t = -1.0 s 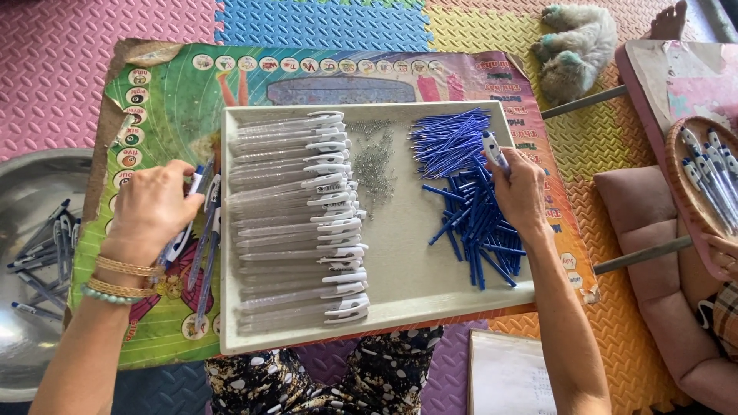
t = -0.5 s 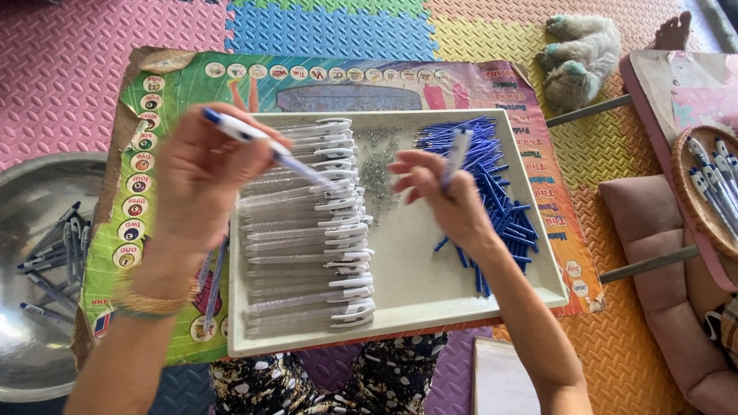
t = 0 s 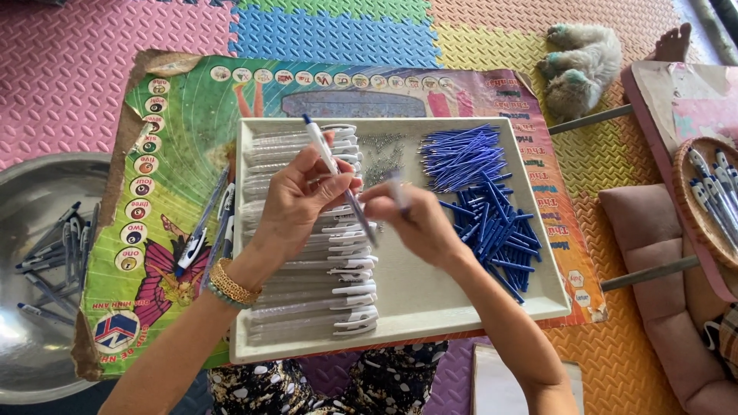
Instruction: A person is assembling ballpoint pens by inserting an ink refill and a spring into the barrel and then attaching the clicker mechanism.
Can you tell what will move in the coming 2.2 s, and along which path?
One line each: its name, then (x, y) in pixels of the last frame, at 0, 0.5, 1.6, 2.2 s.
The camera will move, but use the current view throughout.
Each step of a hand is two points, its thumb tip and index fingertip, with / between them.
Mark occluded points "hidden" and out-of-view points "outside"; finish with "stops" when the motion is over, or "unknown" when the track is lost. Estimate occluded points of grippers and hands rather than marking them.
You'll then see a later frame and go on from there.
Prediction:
blue and white ballpoint pen: (339, 178) (362, 226) (358, 234) (364, 249)
blue and white ballpoint pen: (398, 196) (450, 202) (442, 257) (445, 159)
left hand: (350, 178)/(340, 139) (369, 225)/(376, 196) (375, 228)/(372, 204) (377, 252)/(389, 223)
right hand: (374, 201)/(367, 209) (380, 205)/(385, 194) (372, 221)/(377, 226) (403, 188)/(387, 186)

